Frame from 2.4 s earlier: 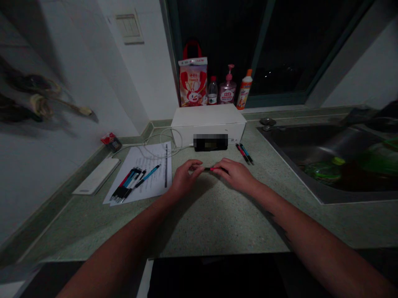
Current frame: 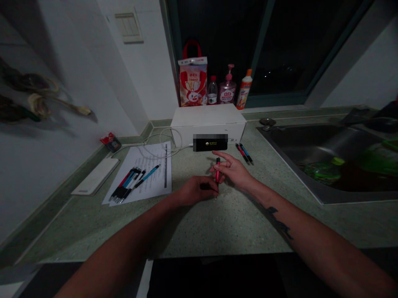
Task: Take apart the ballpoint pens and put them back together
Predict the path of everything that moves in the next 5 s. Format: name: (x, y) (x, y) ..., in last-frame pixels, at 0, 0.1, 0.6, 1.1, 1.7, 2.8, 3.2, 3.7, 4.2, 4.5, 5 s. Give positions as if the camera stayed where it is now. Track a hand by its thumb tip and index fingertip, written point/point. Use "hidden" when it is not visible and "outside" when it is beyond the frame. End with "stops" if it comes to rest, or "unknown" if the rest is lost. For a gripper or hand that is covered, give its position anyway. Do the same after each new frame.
red ballpoint pen: (218, 175) (218, 176) (217, 175) (217, 163) (250, 150) (248, 152) stops
blue ballpoint pen barrel: (149, 173) (149, 173) (149, 173) (149, 173) (149, 173) (205, 170) (212, 168) (213, 167) (213, 171) stops
black pen grip and tip section: (137, 185) (137, 185) (137, 185) (137, 185) (137, 185) (195, 176) (198, 170) (200, 171) (202, 172) (203, 172) (204, 173)
left hand: (218, 196)/(216, 194) (219, 196)/(216, 195) (218, 196)/(216, 195) (213, 185)/(216, 180) (204, 176)/(206, 170) (200, 174)/(202, 170) (200, 173)/(202, 170) (199, 167)/(200, 178) (204, 173)/(205, 172) (204, 171)/(205, 174) (204, 172)/(207, 178)
right hand: (214, 167)/(211, 154) (214, 167)/(210, 157) (213, 167)/(210, 154) (214, 166)/(209, 161) (250, 152)/(249, 150) (209, 177)/(204, 170) (217, 169)/(215, 171) (217, 169)/(213, 166) (214, 172)/(211, 171) stops

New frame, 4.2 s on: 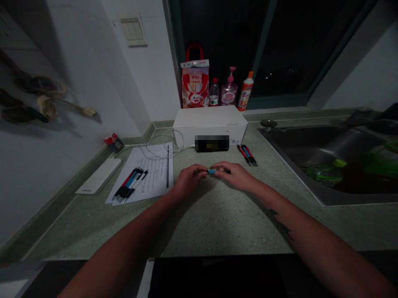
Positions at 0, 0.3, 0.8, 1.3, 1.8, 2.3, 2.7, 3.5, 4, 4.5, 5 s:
blue ballpoint pen barrel: (215, 171) (217, 170) (217, 171) (217, 172) (221, 168) (229, 160) (219, 166) (215, 168) stops
black pen grip and tip section: (203, 172) (205, 173) (206, 174) (206, 175) (207, 173) (207, 179) (209, 190) stops
thin white ink refill: hidden hidden hidden hidden (213, 171) (220, 181) (222, 192) stops
left hand: (205, 173)/(207, 173) (206, 172)/(207, 174) (206, 172)/(209, 179) (207, 173)/(209, 178) (205, 171)/(206, 178) (209, 181)/(211, 181) (212, 180)/(211, 174) (204, 171)/(205, 168) stops
right hand: (215, 172)/(213, 172) (217, 173)/(214, 171) (216, 173)/(212, 173) (214, 176)/(211, 172) (220, 169)/(217, 169) (225, 159)/(227, 156) (218, 169)/(215, 167) (216, 171)/(214, 168) (216, 172)/(211, 170) (216, 168)/(215, 164) (217, 168)/(216, 164)

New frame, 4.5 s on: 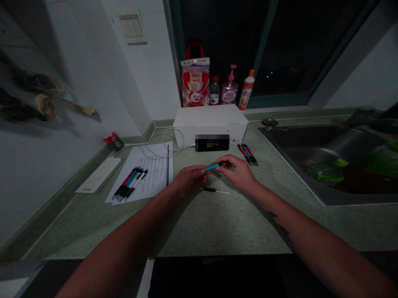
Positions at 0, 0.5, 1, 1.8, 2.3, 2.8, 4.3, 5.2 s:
black pen grip and tip section: (210, 190) (210, 190) (210, 190) (210, 190) (209, 189) (203, 173) (198, 173) (207, 172)
thin white ink refill: (223, 192) (223, 192) (223, 192) (223, 192) (223, 192) (213, 172) (212, 180) (212, 180)
left hand: (207, 171)/(209, 169) (205, 171)/(206, 168) (204, 172)/(207, 171) (207, 174)/(211, 172) (212, 193)/(214, 191) (203, 176)/(207, 172) (200, 174)/(200, 170) (205, 173)/(208, 174)
right hand: (216, 168)/(216, 163) (218, 167)/(216, 164) (221, 165)/(218, 162) (222, 170)/(218, 168) (218, 171)/(217, 174) (220, 172)/(218, 174) (222, 178)/(220, 178) (217, 169)/(214, 174)

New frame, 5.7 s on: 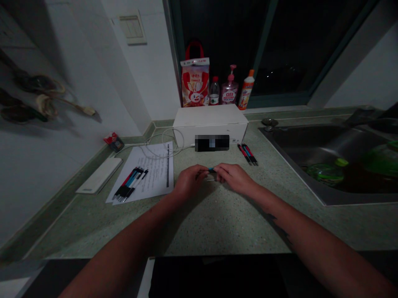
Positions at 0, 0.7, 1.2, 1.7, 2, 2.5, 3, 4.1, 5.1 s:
black pen grip and tip section: (208, 172) (210, 173) (216, 172) (214, 186) (215, 186) (215, 186) (213, 183) (210, 173) (210, 172)
left hand: (205, 173)/(208, 174) (207, 175)/(209, 173) (203, 172)/(206, 171) (197, 176)/(202, 177) (196, 174)/(202, 174) (199, 175)/(201, 176) (203, 175)/(206, 173) (208, 175)/(209, 173) (207, 173)/(208, 172)
right hand: (214, 170)/(214, 178) (214, 172)/(212, 177) (216, 175)/(213, 173) (214, 184)/(212, 182) (224, 163)/(222, 165) (218, 177)/(217, 179) (216, 185)/(216, 183) (214, 173)/(214, 174) (214, 174)/(214, 173)

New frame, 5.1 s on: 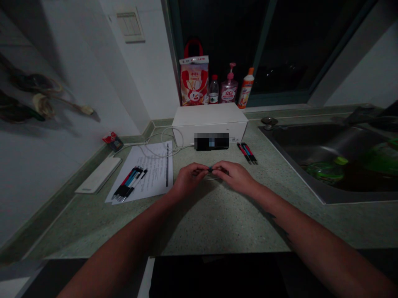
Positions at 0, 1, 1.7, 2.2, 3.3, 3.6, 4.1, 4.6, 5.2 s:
blue ballpoint pen barrel: (211, 168) (211, 168) (211, 168) (211, 168) (215, 169) (215, 169) (214, 170) (221, 160) (226, 158)
black pen grip and tip section: (210, 171) (216, 186) stops
thin white ink refill: (211, 179) (211, 179) (211, 173) (212, 173) (213, 178) (213, 178) (213, 178) (217, 179) (209, 159)
left hand: (206, 173)/(208, 171) (210, 187)/(213, 187) (202, 172)/(206, 173) (204, 173)/(208, 174) (205, 175)/(206, 176) (201, 170)/(202, 170) (203, 170)/(204, 169) (206, 177)/(208, 179) (197, 164)/(202, 162)
right hand: (213, 173)/(213, 172) (219, 178)/(219, 180) (221, 173)/(221, 175) (220, 174)/(220, 175) (220, 170)/(216, 168) (219, 170)/(218, 170) (218, 171)/(217, 170) (222, 163)/(221, 161) (229, 159)/(226, 158)

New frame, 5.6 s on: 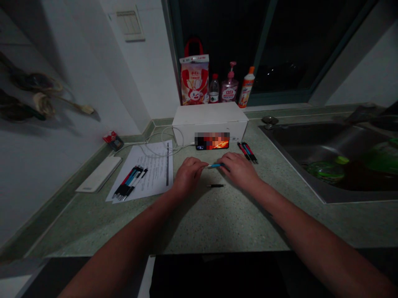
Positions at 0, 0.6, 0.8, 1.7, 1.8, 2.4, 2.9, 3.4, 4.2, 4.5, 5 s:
blue ballpoint pen barrel: (218, 166) (226, 157) (225, 160) (215, 170) (215, 170) (215, 171) (214, 172) (215, 169) stops
black pen grip and tip section: (216, 185) (215, 185) (206, 171) (204, 172) (203, 171) (203, 172) (203, 173) (206, 169) stops
thin white ink refill: (208, 166) (223, 149) (217, 158) hidden hidden hidden hidden hidden hidden hidden hidden
left hand: (202, 167)/(208, 166) (214, 187)/(217, 186) (206, 174)/(210, 170) (205, 174)/(211, 170) (206, 174)/(209, 171) (205, 175)/(210, 172) (205, 176)/(210, 173) (204, 169)/(204, 168) stops
right hand: (220, 166)/(218, 166) (226, 161)/(223, 155) (227, 163)/(222, 160) (218, 171)/(211, 169) (218, 172)/(211, 171) (214, 173)/(213, 173) (214, 174)/(212, 174) (215, 170)/(214, 170) stops

